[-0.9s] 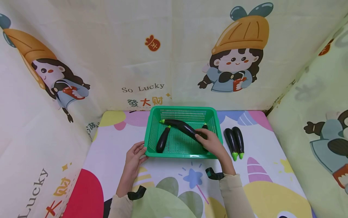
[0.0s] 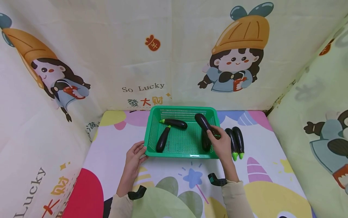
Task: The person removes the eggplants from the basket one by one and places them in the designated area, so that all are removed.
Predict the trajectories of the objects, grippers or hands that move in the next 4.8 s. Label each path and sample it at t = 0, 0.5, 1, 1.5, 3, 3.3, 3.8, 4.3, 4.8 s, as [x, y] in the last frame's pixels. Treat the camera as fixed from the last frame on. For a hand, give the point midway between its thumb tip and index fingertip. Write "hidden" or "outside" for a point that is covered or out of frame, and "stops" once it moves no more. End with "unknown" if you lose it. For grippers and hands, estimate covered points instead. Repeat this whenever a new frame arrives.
dark purple eggplant: [205, 125] [217, 123] [231, 124] [243, 126] [246, 137] stops
right hand: [209, 128] [222, 127] [236, 129] [249, 132] [253, 140] stops

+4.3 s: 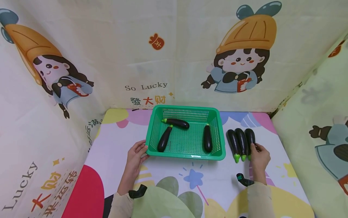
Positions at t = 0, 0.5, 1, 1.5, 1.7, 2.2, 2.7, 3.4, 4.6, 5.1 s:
right hand: [257, 145] [257, 144] [256, 144] [257, 143] [254, 141] [246, 138] [234, 136] [212, 135] [205, 137] [204, 137]

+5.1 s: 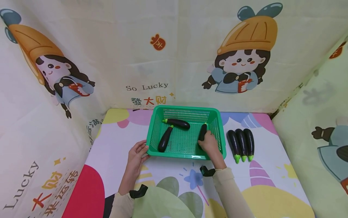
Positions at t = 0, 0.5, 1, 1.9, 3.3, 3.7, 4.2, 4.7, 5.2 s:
dark purple eggplant: [202, 135] [202, 135] [201, 135] [210, 131] [232, 143] [230, 146] stops
right hand: [205, 137] [204, 137] [204, 136] [214, 133] [235, 148] [234, 152] stops

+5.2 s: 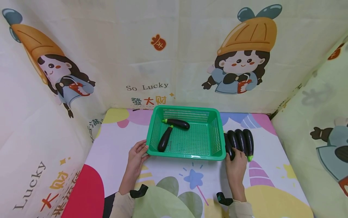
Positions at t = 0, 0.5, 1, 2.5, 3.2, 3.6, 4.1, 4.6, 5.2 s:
right hand: [232, 153] [233, 152] [234, 148] [184, 136] [171, 135] [168, 137] [165, 140] [165, 140] [166, 138]

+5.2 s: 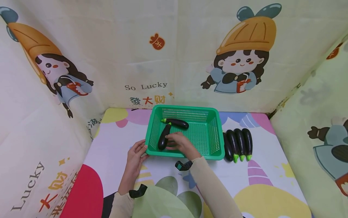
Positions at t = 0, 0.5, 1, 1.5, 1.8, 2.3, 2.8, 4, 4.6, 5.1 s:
dark purple eggplant: [164, 137] [168, 136] [177, 130] [193, 126] [204, 125] [219, 126] [234, 129] [260, 138] [258, 142] [256, 143]
right hand: [165, 138] [169, 137] [180, 130] [198, 125] [209, 124] [226, 126] [240, 128] [267, 140] [264, 142] [266, 144]

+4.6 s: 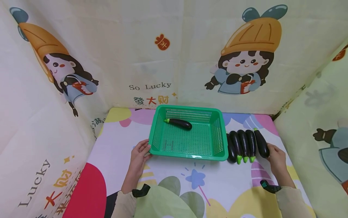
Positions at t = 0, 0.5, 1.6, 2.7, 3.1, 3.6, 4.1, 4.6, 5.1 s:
right hand: [268, 144] [270, 146] [270, 145] [246, 124] [229, 120] [209, 119] [199, 121] [192, 123] [188, 123]

